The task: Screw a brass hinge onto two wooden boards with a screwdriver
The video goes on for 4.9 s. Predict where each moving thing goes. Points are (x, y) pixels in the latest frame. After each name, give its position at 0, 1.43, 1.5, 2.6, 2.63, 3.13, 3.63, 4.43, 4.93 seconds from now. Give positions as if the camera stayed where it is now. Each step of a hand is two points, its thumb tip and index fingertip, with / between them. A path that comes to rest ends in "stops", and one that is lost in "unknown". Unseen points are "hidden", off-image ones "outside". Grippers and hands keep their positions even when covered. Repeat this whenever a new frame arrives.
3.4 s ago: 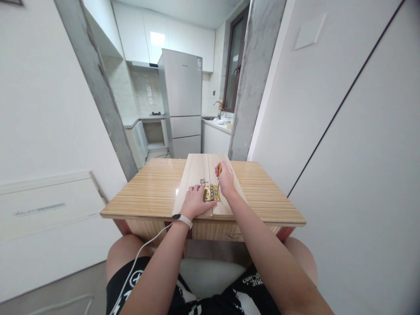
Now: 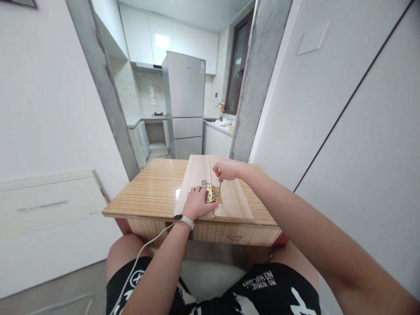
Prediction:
right hand: (217, 183)/(218, 178) (213, 178)/(226, 179) (214, 177)/(225, 178) (215, 176)/(226, 177) (215, 175)/(227, 177) (216, 180)/(222, 175) (218, 184)/(219, 177) (213, 177)/(222, 173) (214, 180)/(221, 175)

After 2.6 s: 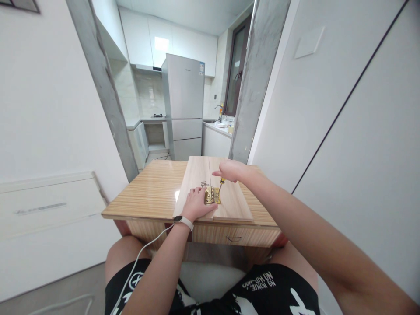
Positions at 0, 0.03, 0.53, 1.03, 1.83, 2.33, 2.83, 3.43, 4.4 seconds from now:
right hand: (214, 177)/(225, 179) (214, 176)/(226, 179) (214, 182)/(221, 176) (217, 185)/(218, 178) (212, 178)/(221, 174) (213, 181)/(220, 176) (216, 182)/(218, 177) (219, 182)/(217, 177) (216, 178)/(220, 174)

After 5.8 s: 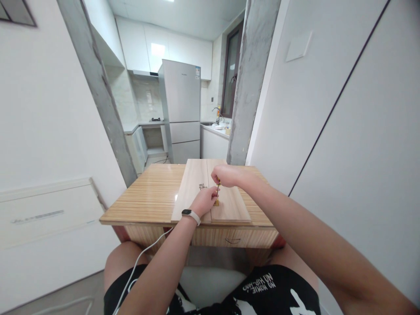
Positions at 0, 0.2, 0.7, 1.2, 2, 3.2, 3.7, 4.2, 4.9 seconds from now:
yellow and black screwdriver: (219, 184) (221, 180) (242, 190) (247, 202) (220, 184) (207, 190) (208, 188) (208, 188) (210, 184)
left hand: (216, 198)/(222, 192) (216, 196)/(221, 192) (201, 182)/(202, 182) (200, 184)/(199, 185) (199, 201)/(202, 198) (199, 202)/(202, 198) (199, 202)/(202, 198) (198, 202)/(202, 198) (206, 191)/(203, 177)
right hand: (224, 183)/(218, 186) (227, 177)/(220, 181) (248, 191)/(243, 193) (251, 204)/(249, 201) (228, 167)/(224, 179) (212, 170)/(211, 180) (206, 167)/(211, 179) (207, 167)/(213, 178) (209, 172)/(214, 175)

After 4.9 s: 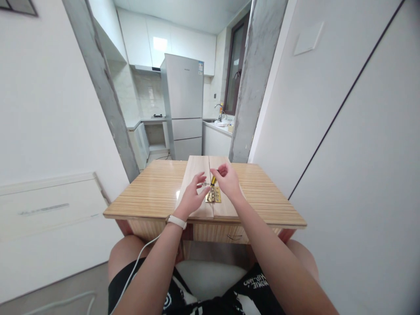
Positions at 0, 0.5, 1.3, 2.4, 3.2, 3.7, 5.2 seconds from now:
left hand: (209, 188)/(206, 174) (211, 178)/(217, 169) stops
right hand: (212, 169)/(217, 172) (223, 181)/(223, 181) (224, 189)/(222, 187) stops

